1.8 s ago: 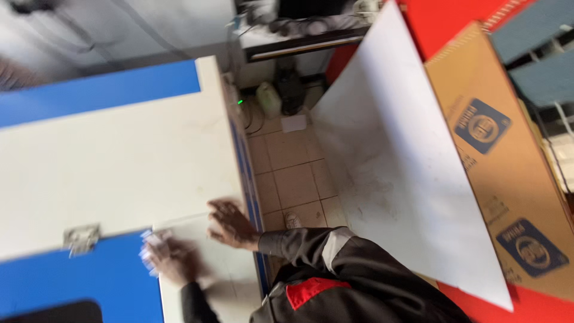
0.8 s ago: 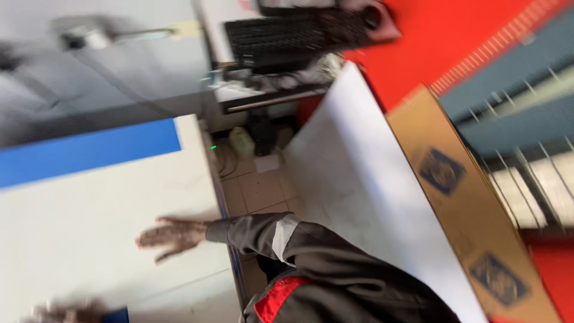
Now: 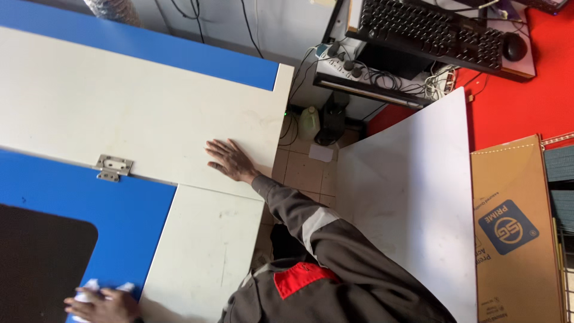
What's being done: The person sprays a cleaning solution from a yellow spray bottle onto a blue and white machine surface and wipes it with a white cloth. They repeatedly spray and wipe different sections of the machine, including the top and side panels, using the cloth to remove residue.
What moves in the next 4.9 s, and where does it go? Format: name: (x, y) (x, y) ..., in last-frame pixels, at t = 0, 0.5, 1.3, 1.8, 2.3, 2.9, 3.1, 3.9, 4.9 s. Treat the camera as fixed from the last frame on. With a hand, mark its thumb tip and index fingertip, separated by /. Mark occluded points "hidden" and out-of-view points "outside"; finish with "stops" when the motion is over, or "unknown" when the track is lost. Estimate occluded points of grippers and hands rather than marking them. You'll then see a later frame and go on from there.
spray bottle with yellow and green trigger head: hidden outside outside outside outside outside outside (211, 243) (300, 218)
crumpled white cloth: (97, 296) (234, 198) (241, 199) outside (169, 266) outside outside (193, 257) (214, 234)
left hand: (104, 282)/(94, 275) (254, 204)/(249, 176) (261, 201)/(257, 177) (88, 304)/(49, 313) (199, 248)/(171, 235) outside outside (238, 247)/(203, 232) (247, 233)/(235, 219)
right hand: (200, 167)/(195, 146) (202, 163)/(199, 157) (217, 150)/(214, 163) (212, 185)/(214, 168) outside outside outside (199, 272)/(195, 214) (286, 190)/(286, 201)

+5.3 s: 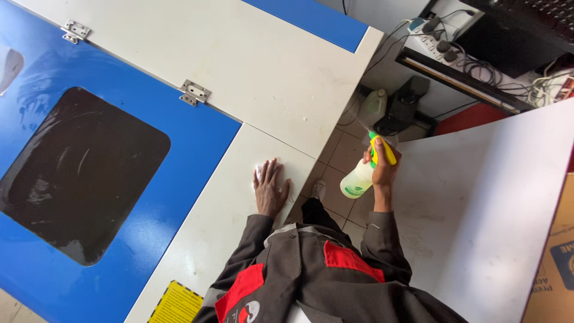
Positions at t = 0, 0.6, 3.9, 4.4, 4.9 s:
spray bottle with yellow and green trigger head: (364, 172) (344, 175) (276, 195) (256, 180) (261, 152)
crumpled white cloth: (263, 172) (241, 168) (242, 183) (242, 183) (237, 156)
left hand: (293, 180)/(285, 164) (273, 160)/(255, 144) (256, 313)/(227, 293) (271, 240)/(223, 233) (278, 168)/(240, 158)
right hand: (376, 138)/(366, 152) (343, 138)/(338, 152) (240, 182)/(287, 149) (237, 209)/(261, 175) (317, 51)/(342, 33)

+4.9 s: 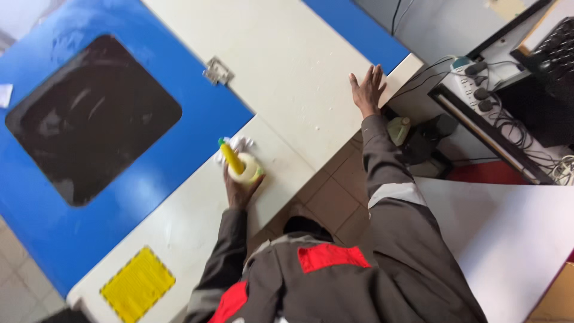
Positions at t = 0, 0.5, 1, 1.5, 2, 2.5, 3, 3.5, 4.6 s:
spray bottle with yellow and green trigger head: (242, 166) (242, 166) (242, 166) (242, 166) (242, 166) (242, 166) (267, 153) (305, 158) (380, 123)
crumpled white cloth: (233, 149) (250, 133) (245, 136) (241, 148) (239, 151) (237, 150) (241, 150) (241, 151) (249, 150)
left hand: (270, 172)/(236, 152) (293, 153)/(270, 127) (291, 157)/(268, 129) (285, 171)/(264, 142) (286, 175)/(263, 145) (286, 176)/(263, 149) (286, 173)/(266, 148) (270, 159)/(264, 151) (266, 142)/(240, 137)
right hand: (341, 67)/(372, 56) (358, 59)/(401, 44) (359, 60)/(400, 49) (357, 74)/(398, 64) (358, 82)/(400, 70) (299, 166)/(300, 116) (250, 149)/(257, 130) (304, 120)/(298, 140) (377, 94)/(377, 115)

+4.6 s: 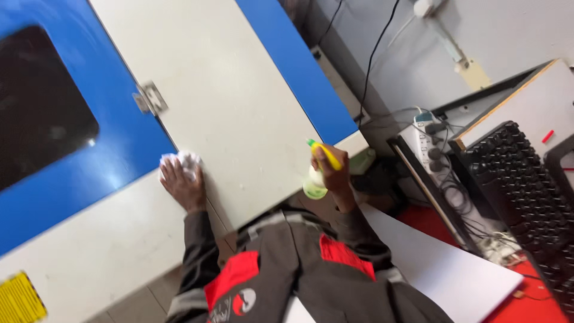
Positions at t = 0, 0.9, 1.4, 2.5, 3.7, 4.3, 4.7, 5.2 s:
spray bottle with yellow and green trigger head: (318, 174) (317, 166) (315, 215) (332, 116) (341, 96) (359, 96) (347, 99) (348, 100)
crumpled white cloth: (182, 165) (171, 122) (254, 158) (243, 121) (271, 33) (152, 35) (284, 98) (245, 38)
left hand: (203, 161)/(174, 151) (178, 122)/(157, 98) (262, 183)/(270, 159) (258, 143)/(261, 124) (289, 55)/(283, 35) (178, 36)/(149, 30) (278, 120)/(287, 104) (258, 66)/(257, 43)
right hand: (317, 149)/(314, 168) (302, 149)/(304, 159) (312, 191)/(310, 209) (341, 105)/(333, 97) (324, 101)/(324, 91) (345, 101)/(340, 99) (327, 109)/(325, 100) (333, 107)/(329, 100)

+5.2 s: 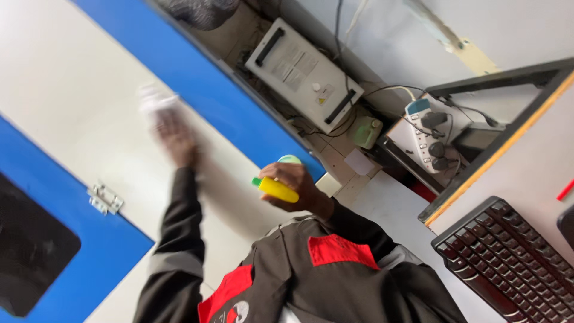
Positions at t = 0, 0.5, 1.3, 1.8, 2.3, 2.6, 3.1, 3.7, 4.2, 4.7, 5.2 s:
spray bottle with yellow and green trigger head: (283, 179) (282, 185) (283, 178) (275, 175) (267, 175) (288, 193) (333, 218) (362, 238) (335, 270) (307, 294) (310, 287)
crumpled white cloth: (158, 100) (91, 187) (79, 187) (117, 166) (170, 94) (227, 145) (302, 151) (261, 131) (185, 246) (244, 235) (182, 269)
left hand: (189, 121)/(174, 100) (121, 174)/(84, 160) (90, 167)/(59, 170) (161, 151)/(111, 163) (193, 101)/(187, 86) (245, 164)/(246, 152) (319, 170)/(323, 158) (290, 143)/(277, 120) (200, 239)/(189, 234) (267, 243)/(258, 231) (205, 264)/(194, 262)
right hand: (263, 202)/(260, 184) (274, 193)/(273, 177) (279, 174)/(280, 164) (274, 168)/(277, 160) (270, 175)/(273, 161) (293, 205)/(292, 184) (337, 223)/(332, 200) (358, 238)/(354, 223) (327, 264)/(322, 250) (293, 277)/(299, 284) (297, 268)/(301, 275)

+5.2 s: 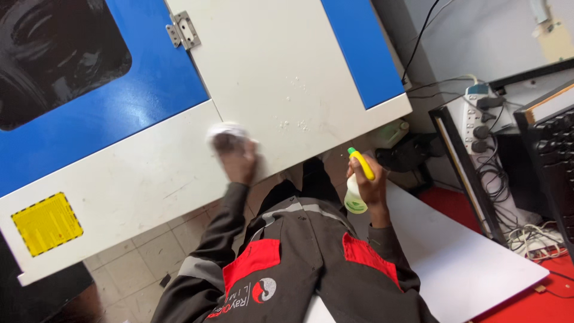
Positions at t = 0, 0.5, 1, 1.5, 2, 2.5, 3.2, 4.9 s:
spray bottle with yellow and green trigger head: (357, 187) (390, 165) (411, 154) (393, 89) (395, 53) (395, 56) (421, 102) outside
crumpled white cloth: (228, 137) (281, 54) (278, 41) (340, 35) outside (364, 44) (372, 76) outside
left hand: (253, 141)/(240, 138) (304, 67)/(293, 45) (303, 47)/(279, 30) (363, 54)/(356, 31) outside (374, 71)/(378, 51) (386, 103)/(383, 82) outside
right hand: (354, 162)/(351, 175) (405, 131)/(392, 148) (416, 125)/(401, 141) (390, 47)/(386, 71) (400, 15)/(390, 45) (402, 17)/(386, 41) (423, 73)/(414, 92) outside

